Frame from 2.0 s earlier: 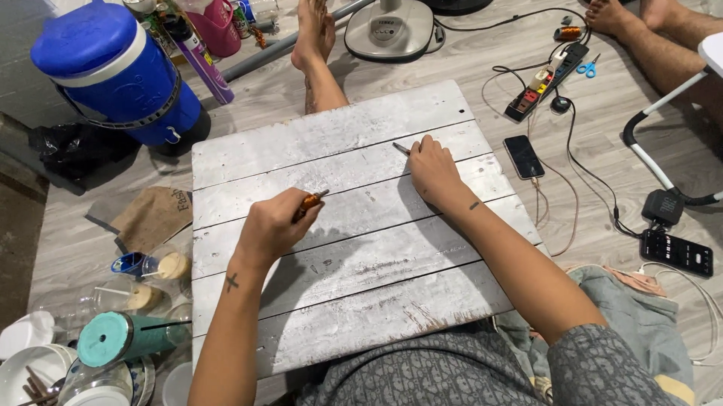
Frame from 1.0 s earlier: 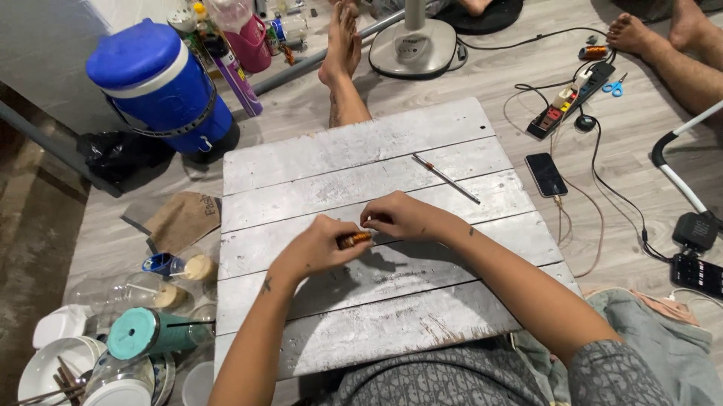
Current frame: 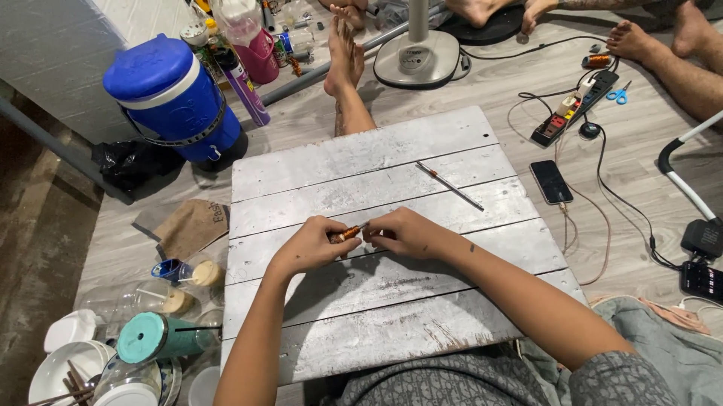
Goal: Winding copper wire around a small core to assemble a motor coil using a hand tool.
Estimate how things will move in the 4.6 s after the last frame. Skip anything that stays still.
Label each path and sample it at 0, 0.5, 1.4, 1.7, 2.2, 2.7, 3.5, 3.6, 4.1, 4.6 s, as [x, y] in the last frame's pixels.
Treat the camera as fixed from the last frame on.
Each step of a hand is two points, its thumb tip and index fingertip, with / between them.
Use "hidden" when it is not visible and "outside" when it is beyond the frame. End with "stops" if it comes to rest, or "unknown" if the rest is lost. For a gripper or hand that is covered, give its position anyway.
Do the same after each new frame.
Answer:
copper-wound motor core with shaft: [347, 235] [359, 243] [369, 241] [350, 222] [314, 198] [275, 213] [261, 213] stops
thin metal winding rod with copper wire: [450, 186] [450, 186] [450, 186] [450, 186] [433, 199] [440, 189] [440, 197] [439, 197] [429, 195] [430, 214]
left hand: [356, 245]/[350, 256] [366, 255]/[359, 256] [377, 251]/[367, 260] [362, 233]/[351, 245] [325, 193]/[324, 217] [281, 182]/[286, 204] [266, 181]/[270, 203] [265, 180]/[269, 203] [263, 181]/[267, 203] [269, 186]/[271, 207]
right hand: [375, 238]/[358, 233] [367, 241]/[374, 238] [375, 236]/[377, 234] [380, 237]/[371, 237] [426, 204]/[425, 194] [443, 189]/[438, 189] [441, 201]/[439, 189] [444, 208]/[444, 197] [434, 199]/[438, 197] [424, 217]/[436, 205]

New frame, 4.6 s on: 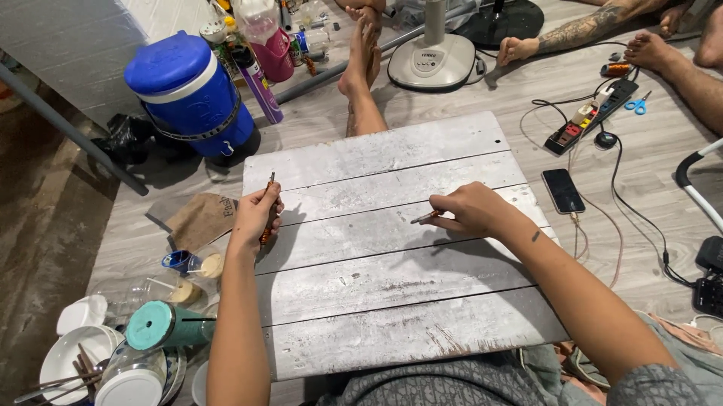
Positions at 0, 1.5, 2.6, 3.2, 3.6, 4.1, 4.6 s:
copper-wound motor core with shaft: [269, 212] [257, 210] [319, 192] [318, 195] [305, 204] [282, 211] [242, 215]
thin metal winding rod with copper wire: [436, 214] [432, 201] [471, 150] [474, 134] [473, 134] [471, 142] [512, 186]
left hand: [277, 182]/[278, 203] [262, 180]/[264, 202] [332, 185]/[327, 214] [331, 189]/[327, 216] [314, 180]/[314, 205] [288, 180]/[291, 202] [241, 177]/[245, 194]
right hand: [429, 219]/[442, 208] [433, 203]/[436, 198] [478, 156]/[480, 155] [473, 146]/[473, 143] [468, 141]/[464, 141] [476, 142]/[466, 151] [514, 196]/[531, 190]

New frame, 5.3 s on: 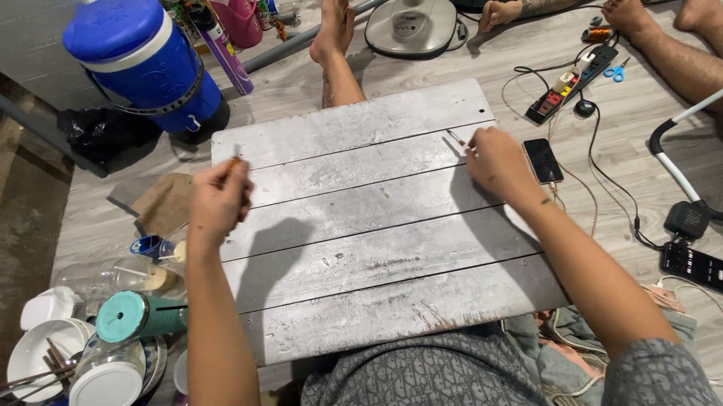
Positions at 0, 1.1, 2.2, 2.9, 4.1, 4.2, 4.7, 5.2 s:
copper-wound motor core with shaft: [236, 171] [354, 224] [312, 172] [329, 189] [330, 197] [323, 196] [340, 216] [321, 194]
thin metal winding rod with copper wire: [463, 144] [464, 167] stops
left hand: [243, 158]/[248, 186] [364, 237]/[352, 235] [323, 168]/[328, 185] [345, 188]/[335, 212] [340, 216]/[330, 209] [335, 219]/[324, 212] [344, 237]/[334, 232] [327, 213]/[308, 209]
right hand: [469, 152]/[473, 148] [360, 196]/[366, 193] [305, 331]/[264, 306] [355, 199]/[358, 179] [352, 213]/[353, 210] [353, 212]/[355, 208] [349, 194]/[347, 194] [344, 205]/[342, 206]

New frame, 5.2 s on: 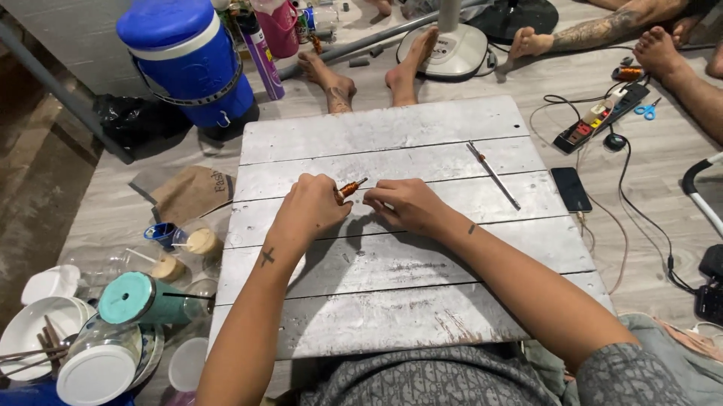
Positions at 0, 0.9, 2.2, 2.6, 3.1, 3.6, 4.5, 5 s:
copper-wound motor core with shaft: [348, 189] [358, 192] [360, 192] [355, 184] [377, 216] [367, 197] [376, 217] [360, 194]
left hand: [352, 208]/[333, 204] [373, 211]/[366, 208] [370, 210]/[366, 200] [355, 191]/[355, 180] [388, 227]/[370, 209] [377, 214]/[359, 199] [383, 229]/[363, 225] [370, 216]/[356, 200]
right hand: [371, 201]/[369, 202] [372, 202]/[372, 202] [370, 208]/[376, 208] [374, 196]/[376, 195] [386, 201]/[387, 208] [383, 201]/[381, 203] [382, 194]/[381, 196] [377, 204]/[380, 202]

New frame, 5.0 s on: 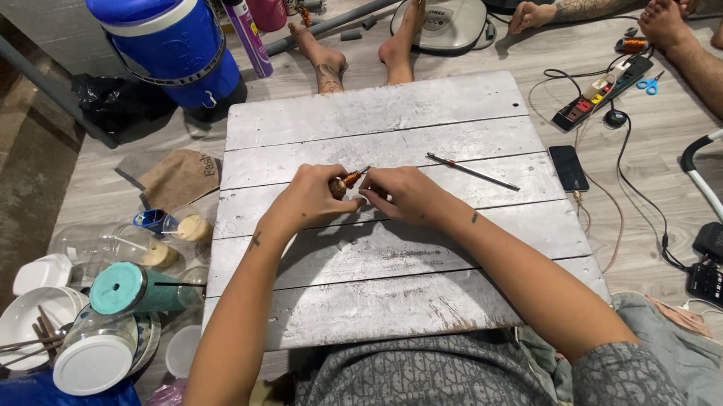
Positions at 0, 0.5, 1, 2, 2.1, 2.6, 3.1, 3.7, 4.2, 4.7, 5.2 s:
copper-wound motor core with shaft: [349, 180] [345, 170] [352, 172] [352, 168] [351, 169] [350, 173] [347, 176] [357, 182] [357, 190] [349, 172] [368, 218]
left hand: [359, 204]/[346, 187] [356, 174]/[350, 189] [364, 174]/[355, 188] [363, 170]/[354, 186] [363, 171]/[354, 185] [360, 177]/[353, 187] [356, 184]/[347, 186] [364, 191]/[357, 195] [367, 202]/[360, 200] [361, 181]/[355, 185] [376, 231]/[368, 234]
right hand: [366, 192]/[370, 189] [349, 206]/[346, 194] [324, 245]/[308, 233] [341, 245]/[328, 239] [348, 236]/[335, 231] [347, 245]/[335, 233] [358, 195]/[368, 194] [374, 186]/[374, 186] stops

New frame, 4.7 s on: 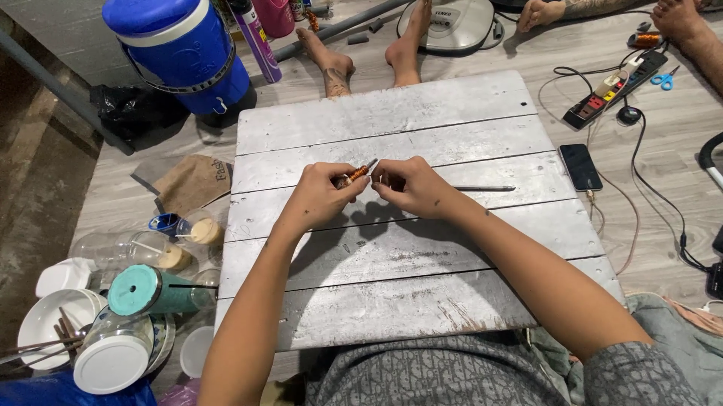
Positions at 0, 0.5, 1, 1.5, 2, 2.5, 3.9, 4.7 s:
copper-wound motor core with shaft: [356, 175] [375, 220] [355, 179] [355, 171] [336, 158] [308, 147] [262, 166] [246, 165]
thin metal winding rod with copper wire: [472, 188] [472, 188] [472, 188] [423, 195] [382, 200] [388, 169] [427, 137] [436, 127]
left hand: [368, 184]/[362, 188] [383, 233]/[376, 237] [370, 199]/[359, 192] [368, 176]/[361, 189] [348, 160]/[350, 172] [314, 144]/[321, 159] [266, 129]/[273, 148] [248, 128]/[257, 144]
right hand: [377, 186]/[378, 186] [381, 188]/[382, 186] [378, 192]/[381, 191] [380, 186]/[381, 184] [376, 206]/[369, 185] [394, 172]/[385, 167] [430, 143]/[431, 138] [421, 127]/[434, 133]

